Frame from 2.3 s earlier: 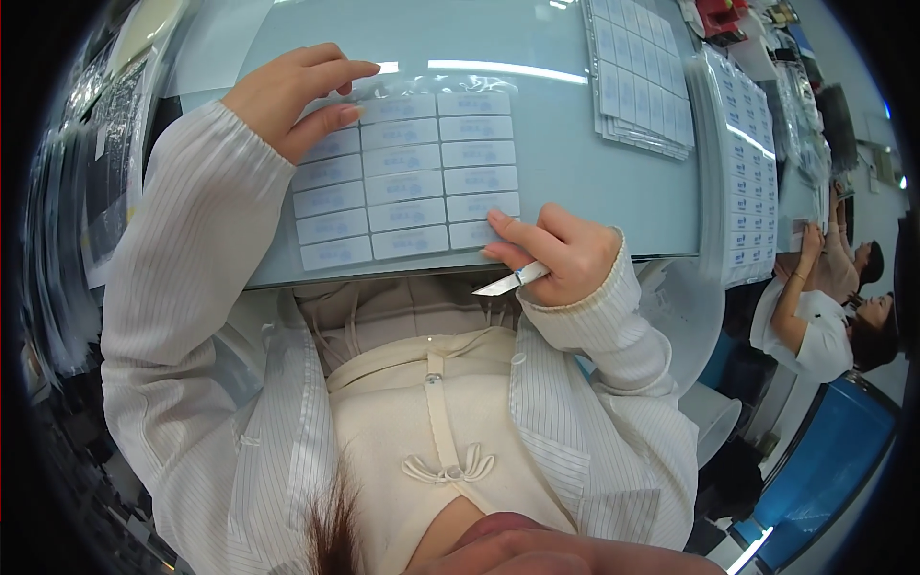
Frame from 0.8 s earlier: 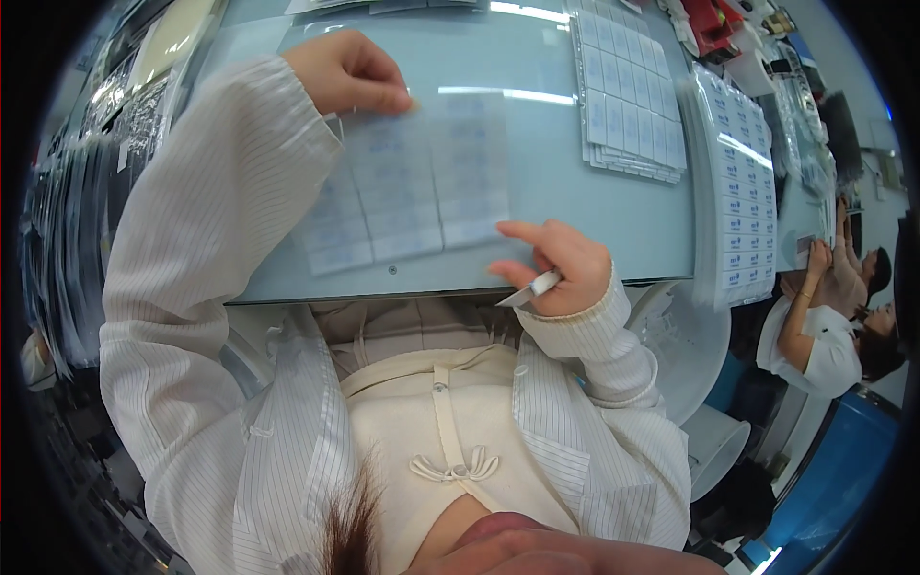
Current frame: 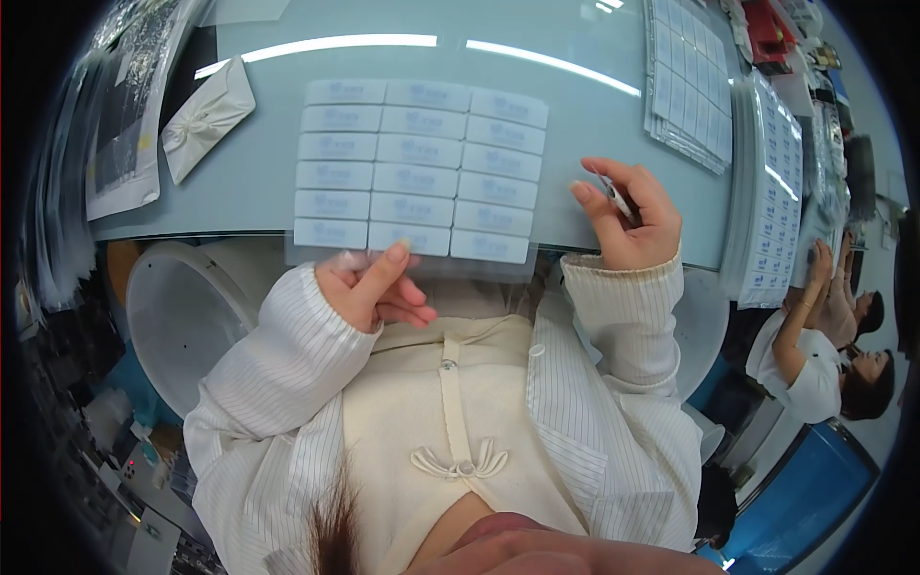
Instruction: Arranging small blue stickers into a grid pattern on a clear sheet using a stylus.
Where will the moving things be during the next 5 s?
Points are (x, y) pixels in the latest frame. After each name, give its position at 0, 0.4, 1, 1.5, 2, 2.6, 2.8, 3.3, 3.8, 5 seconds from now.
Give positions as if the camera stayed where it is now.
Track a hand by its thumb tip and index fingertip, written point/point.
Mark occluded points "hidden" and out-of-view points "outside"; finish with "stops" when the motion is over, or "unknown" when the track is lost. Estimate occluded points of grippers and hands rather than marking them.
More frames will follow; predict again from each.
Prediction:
small white-handled knife: (617, 200) (637, 216) (661, 193) (537, 76) (534, 60) (531, 58) stops
clear sheet of blue stickers: (418, 170) (433, 162) (445, 156) (444, 159) (448, 158) (443, 156) (444, 155) (446, 157) (440, 158) (438, 165)
left hand: (398, 236)/(408, 266) (420, 246)/(428, 258) (435, 260)/(443, 271) (382, 257)/(406, 271) (385, 259)/(406, 280) (383, 260)/(402, 278) (384, 257)/(402, 277) (384, 257)/(405, 272) (381, 259)/(400, 279) (386, 269)/(403, 280)
right hand: (579, 191)/(589, 170) (595, 208)/(608, 179) (605, 164)/(608, 151) (489, 117)/(493, 57) (493, 122)/(495, 64) (492, 119)/(494, 64) (493, 116)/(495, 65) (491, 115)/(493, 65) (490, 118)/(489, 66) (490, 124)/(489, 71)

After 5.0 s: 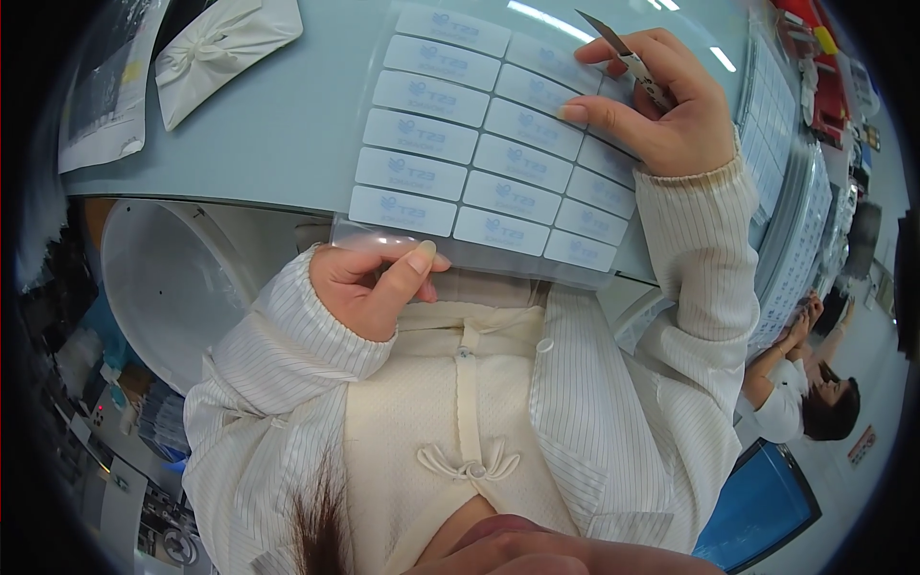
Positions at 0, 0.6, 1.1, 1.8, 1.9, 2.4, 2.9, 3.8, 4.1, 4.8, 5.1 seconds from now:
small white-handled knife: (634, 65) (637, 67) (638, 67) (522, 210) (463, 237) (406, 233) (414, 233) (664, 273) (655, 199) (605, 221) (627, 231)
clear sheet of blue stickers: (494, 141) (498, 140) (496, 141) (507, 139) (513, 139) (517, 129) (518, 134) (518, 146) (518, 146) (508, 157) (505, 172)
clear plastic strip: hidden hidden hidden hidden hidden hidden (450, 245) (224, 271) hidden hidden hidden
left hand: (422, 256)/(436, 267) (424, 254)/(436, 263) (419, 259)/(423, 244) (357, 239)/(377, 236) (359, 240)/(378, 238) (361, 241)/(377, 238) (361, 242)/(375, 240) (158, 274)/(165, 272) (138, 318)/(138, 322) (449, 99)/(481, 72) (439, 127)/(488, 86)
right hand: (574, 117)/(588, 59) (574, 115)/(591, 59) (574, 116)/(591, 57) (580, 239)/(524, 181) (543, 259)/(477, 207) (483, 276)/(423, 213) (480, 286)/(434, 211) (669, 282)/(666, 264) (663, 209)/(660, 184) (614, 210)/(640, 199) (621, 181)/(635, 151)

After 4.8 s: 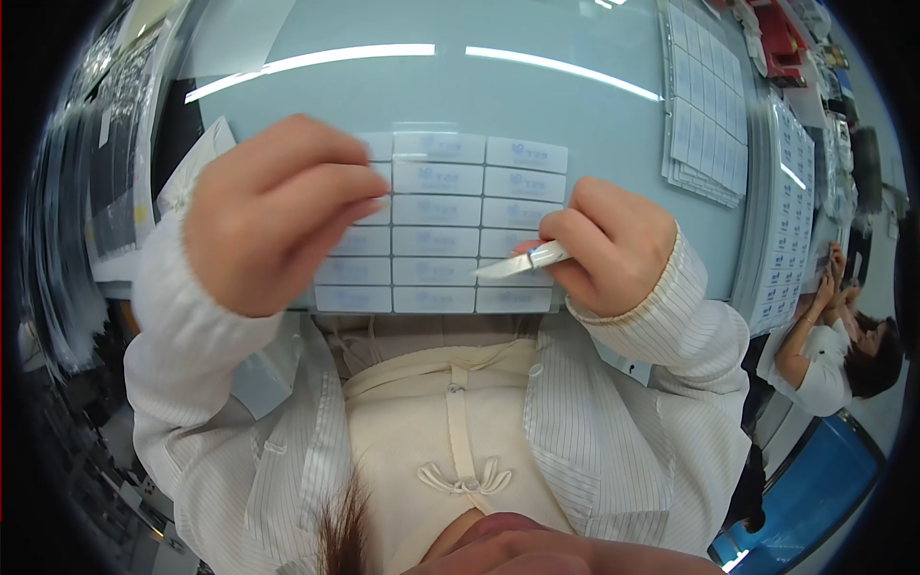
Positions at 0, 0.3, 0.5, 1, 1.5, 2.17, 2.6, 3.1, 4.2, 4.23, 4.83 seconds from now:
small white-handled knife: (535, 259) (545, 267) (494, 252) (464, 258) (466, 259) (458, 212) (463, 235) (449, 215) (427, 196) (427, 195) (486, 189)
clear sheet of blue stickers: (437, 224) (437, 238) (443, 247) (437, 248) (438, 245) (448, 246) (451, 245) (450, 244) (451, 229) (451, 227) (446, 217)
left hand: (353, 206)/(362, 182) (362, 223)/(384, 182) (360, 242)/(379, 194) (372, 237)/(382, 209) (379, 244)/(389, 203) (371, 251)/(388, 197) (377, 245)/(388, 197) (381, 246)/(391, 195) (351, 215)/(384, 171) (345, 212)/(383, 168) (357, 206)/(378, 170)
right hand: (544, 245)/(563, 229) (535, 220)/(537, 189) (523, 214)/(481, 164) (500, 211)/(443, 179) (489, 196)/(442, 175) (483, 189)/(422, 149) (489, 206)/(436, 168) (483, 183)/(448, 149) (467, 161)/(448, 135) (462, 156)/(454, 131) (494, 155)/(479, 144)

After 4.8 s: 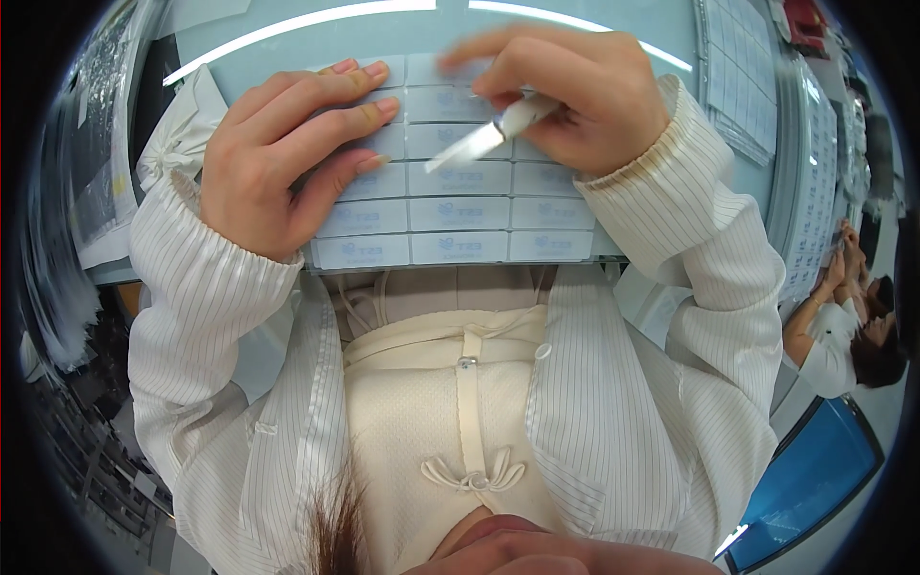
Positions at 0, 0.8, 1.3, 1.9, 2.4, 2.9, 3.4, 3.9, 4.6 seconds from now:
small white-handled knife: (506, 126) (774, 344) hidden hidden hidden (704, 292) (665, 184) (653, 184) (651, 194)
clear sheet of blue stickers: (457, 162) (493, 130) (493, 130) (493, 130) (493, 130) (504, 149) (532, 197) (550, 193) (562, 185)
left hand: (357, 148)/(381, 105) (345, 153)/(372, 88) (408, 163)/(449, 72) (435, 159)/(480, 70) (412, 135)/(483, 63) (491, 136)/(586, 90) (559, 229)/(631, 143) (571, 244)/(627, 152) (568, 239)/(627, 147)
right hand: (514, 91)/(499, 75) (752, 320)/(757, 325) (694, 339)/(703, 343) (694, 320)/(693, 324) (681, 317)/(682, 322) (699, 284)/(709, 273) (658, 196)/(678, 181) (649, 203)/(667, 185) (648, 211)/(659, 202)

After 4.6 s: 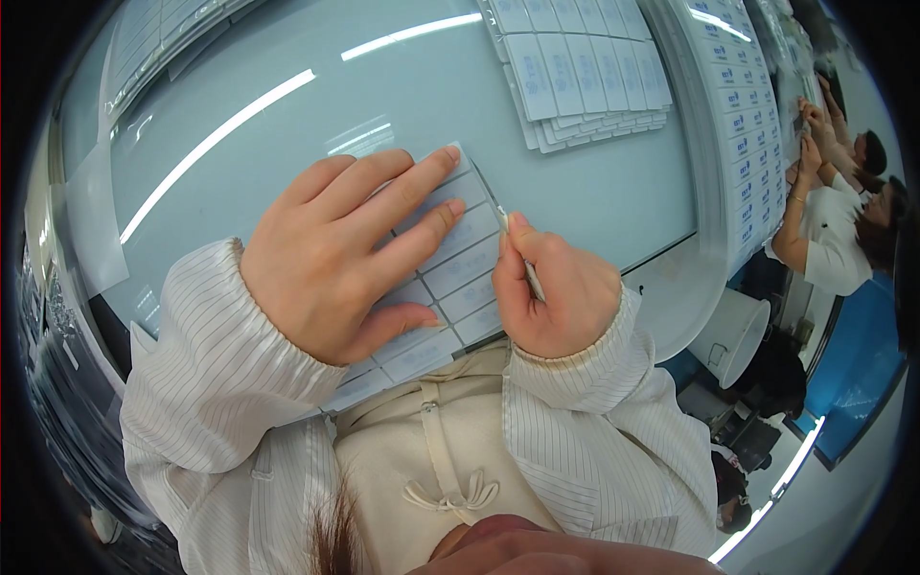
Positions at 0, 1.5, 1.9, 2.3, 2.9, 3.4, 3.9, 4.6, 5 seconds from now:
small white-handled knife: (506, 223) (504, 276) (532, 275) (607, 215) (619, 201) (595, 230) (430, 240) (431, 228) (439, 244)
clear sheet of blue stickers: (391, 282) (357, 268) (286, 208) (245, 186) (235, 137) stops
clear sheet of blue stickers: hidden hidden (295, 365) (295, 365) (295, 365) (298, 328) (310, 320) (318, 310) (318, 310)
left hand: (423, 318)/(442, 206) (367, 255)/(422, 177) (286, 216)/(338, 142) (152, 185)/(179, 113) (227, 253)/(232, 184) (338, 313)/(363, 235) (362, 331)/(378, 224) (369, 330)/(387, 225) (362, 326)/(386, 223)
right hand: (513, 238)/(513, 231) (519, 269)/(529, 271) (545, 266)/(552, 266) (610, 225)/(614, 208) (628, 205)/(628, 194) (591, 252)/(602, 236) (440, 255)/(442, 242) (439, 251)/(443, 238) (449, 267)/(451, 261)

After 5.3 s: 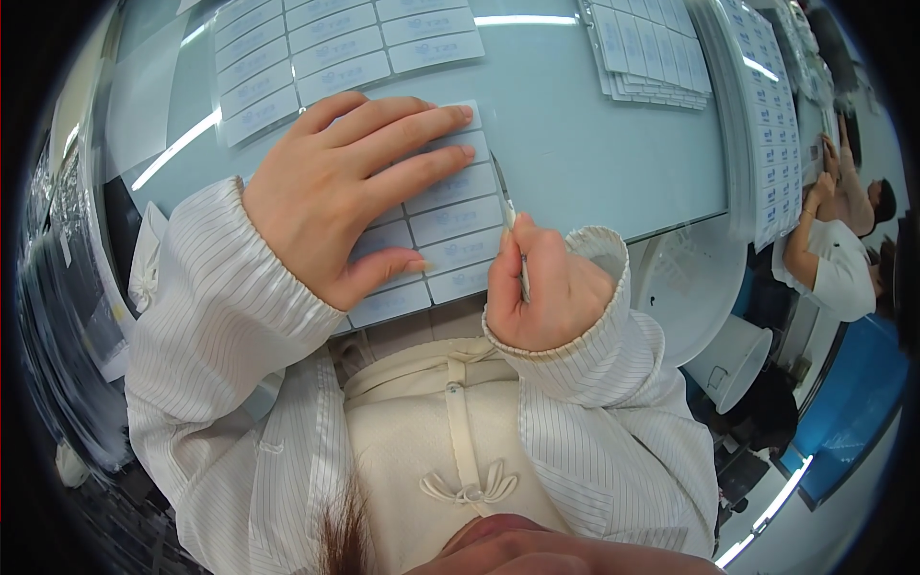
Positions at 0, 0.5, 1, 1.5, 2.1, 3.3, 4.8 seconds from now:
small white-handled knife: (510, 216) (517, 266) (561, 329) (539, 178) (572, 188) (680, 171) (618, 179)
clear sheet of blue stickers: (377, 224) (377, 224) (377, 224) (349, 217) (348, 222) (384, 297) (391, 225)
left hand: (409, 257)/(456, 148) (406, 250)/(449, 139) (386, 215)/(443, 132) (397, 306)/(425, 239) (398, 294)/(409, 259) (331, 381)/(348, 384) (291, 182)/(342, 132)
right hand: (514, 239)/(519, 230) (519, 285)/(524, 274) (558, 347)/(564, 335) (490, 222)/(542, 156) (566, 183)/(569, 169) (668, 158)/(680, 146) (608, 193)/(612, 162)

